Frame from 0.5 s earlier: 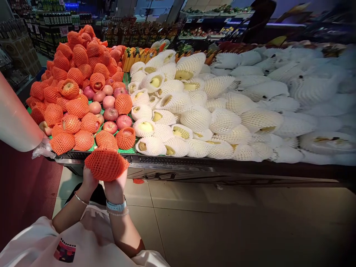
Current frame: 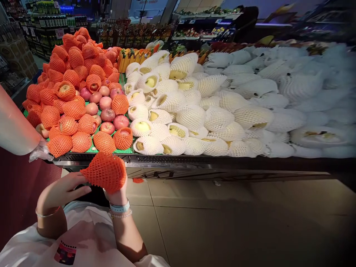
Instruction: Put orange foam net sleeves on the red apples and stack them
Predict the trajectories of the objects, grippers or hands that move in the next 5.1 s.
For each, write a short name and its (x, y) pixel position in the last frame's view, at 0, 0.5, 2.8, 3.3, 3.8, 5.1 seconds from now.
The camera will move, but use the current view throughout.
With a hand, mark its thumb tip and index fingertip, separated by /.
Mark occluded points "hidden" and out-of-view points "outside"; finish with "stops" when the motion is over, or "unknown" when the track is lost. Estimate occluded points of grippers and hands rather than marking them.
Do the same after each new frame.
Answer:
orange foam net sleeve: (106, 172) (105, 172) (92, 91) (95, 92) (89, 94) (89, 94)
red apple: (109, 172) (107, 171) (92, 91) (95, 92) (89, 94) (89, 94)
orange foam net sleeve: hidden hidden hidden hidden (154, 214) (98, 149)
left hand: (93, 188)/(94, 192) (75, 168)/(80, 158) (95, 99)/(88, 85) (98, 97)/(95, 85) (121, 139)/(123, 135) (105, 168)/(113, 164)

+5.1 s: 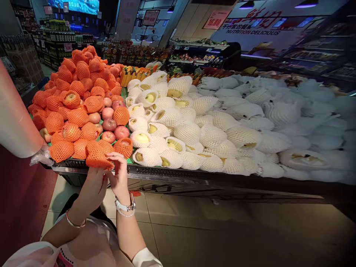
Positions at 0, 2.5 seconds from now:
orange foam net sleeve: (100, 156) (85, 175)
right hand: (106, 165)/(108, 159) (100, 189)/(98, 189)

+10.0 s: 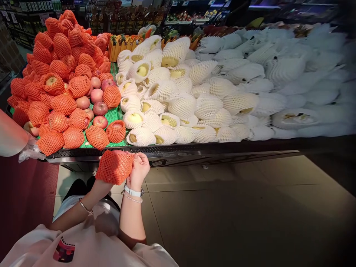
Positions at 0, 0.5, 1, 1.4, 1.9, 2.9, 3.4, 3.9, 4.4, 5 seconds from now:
orange foam net sleeve: (115, 166) (108, 164) (122, 162) (118, 163) (113, 163) (106, 159) (98, 168) (90, 167) (92, 170) (89, 168)
red apple: (113, 166) (109, 164) (123, 162) (118, 163) (112, 163) (106, 158) (98, 167) (90, 167) (93, 170) (91, 168)
right hand: (134, 153)/(136, 156) (124, 155)/(116, 150) (139, 157)/(128, 152) (133, 159)/(128, 155) (132, 154)/(127, 157) (108, 167)/(117, 145) (102, 177)/(101, 153) (98, 172)/(94, 158) (108, 166)/(88, 163) (107, 161)/(81, 163)

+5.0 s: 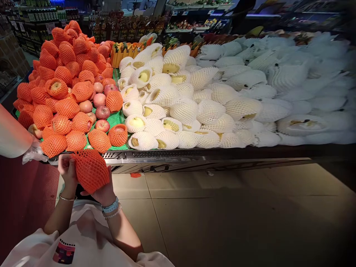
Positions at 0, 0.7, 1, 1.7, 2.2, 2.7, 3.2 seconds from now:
orange foam net sleeve: (91, 171) (103, 168) (103, 165) (98, 165) (107, 164) (109, 165) (98, 148)
red apple: (92, 171) (103, 168) (103, 165) (98, 165) (107, 164) (109, 165) (98, 148)
left hand: (73, 157)/(71, 160) (92, 168)/(97, 154) (97, 163)/(99, 155) (91, 167)/(91, 150) (107, 172)/(98, 150) (89, 160)/(100, 150) (98, 155)/(91, 135)
right hand: (108, 164)/(83, 165) (116, 166)/(109, 151) (121, 165)/(110, 151) (93, 179)/(108, 155) (98, 171)/(122, 158) (105, 169)/(122, 159) (98, 170)/(116, 152)

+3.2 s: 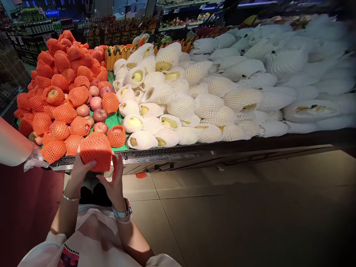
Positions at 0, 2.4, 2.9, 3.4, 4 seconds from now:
orange foam net sleeve: (96, 151) (114, 119) stops
red apple: (96, 151) (114, 119) stops
orange foam net sleeve: hidden hidden hidden (158, 240) (109, 169)
left hand: (95, 158)/(89, 139) (95, 171)/(99, 167) (102, 175)/(107, 174) (99, 177)/(105, 176) (90, 172)/(94, 164)

